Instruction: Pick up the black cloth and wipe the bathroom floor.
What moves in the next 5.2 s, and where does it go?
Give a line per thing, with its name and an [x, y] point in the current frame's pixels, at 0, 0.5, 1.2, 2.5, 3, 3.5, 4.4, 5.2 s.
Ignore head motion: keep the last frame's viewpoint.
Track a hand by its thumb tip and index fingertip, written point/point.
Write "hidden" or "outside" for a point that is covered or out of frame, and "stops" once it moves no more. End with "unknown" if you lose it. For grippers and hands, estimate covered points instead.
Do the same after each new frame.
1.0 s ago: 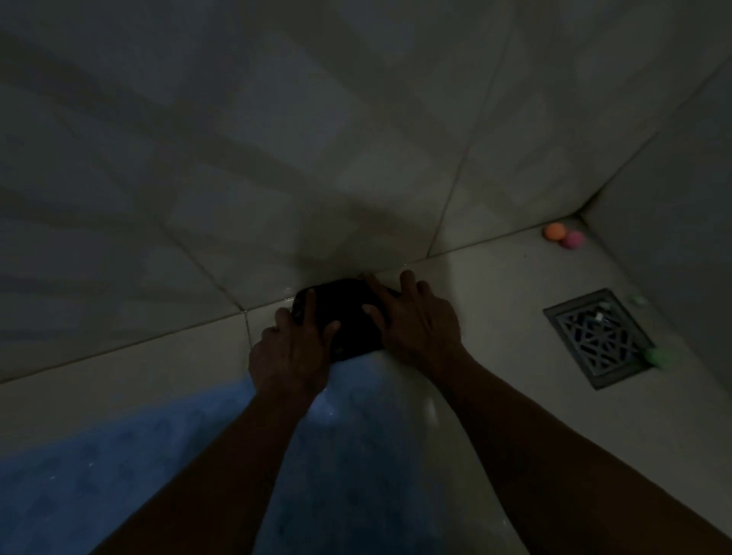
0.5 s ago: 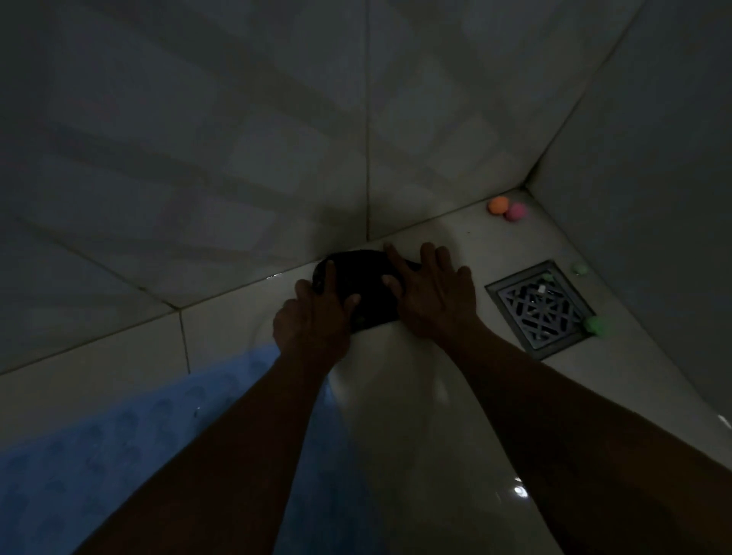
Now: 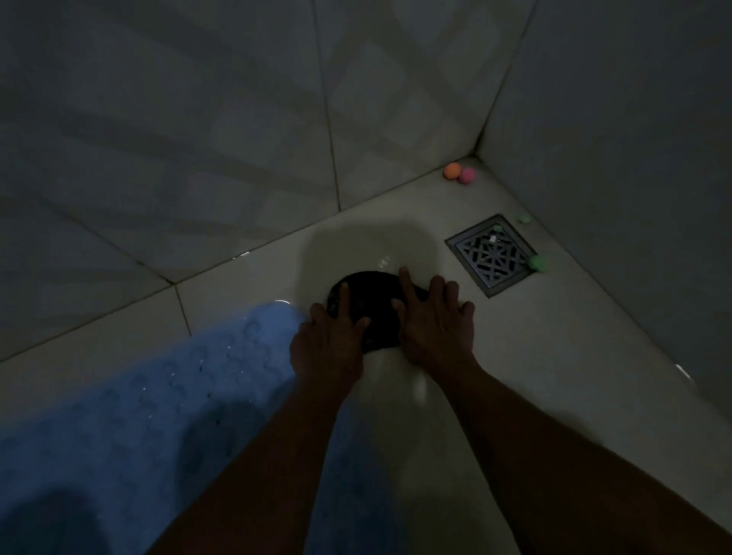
black plaid cloth: [373, 307] [373, 355] [284, 253] hidden hidden hidden hidden hidden
left hand: [364, 314]/[341, 279] [357, 353]/[329, 310] [251, 235]/[250, 244] unknown
right hand: [399, 297]/[410, 263] [407, 352]/[410, 343] [310, 235]/[316, 224] unknown

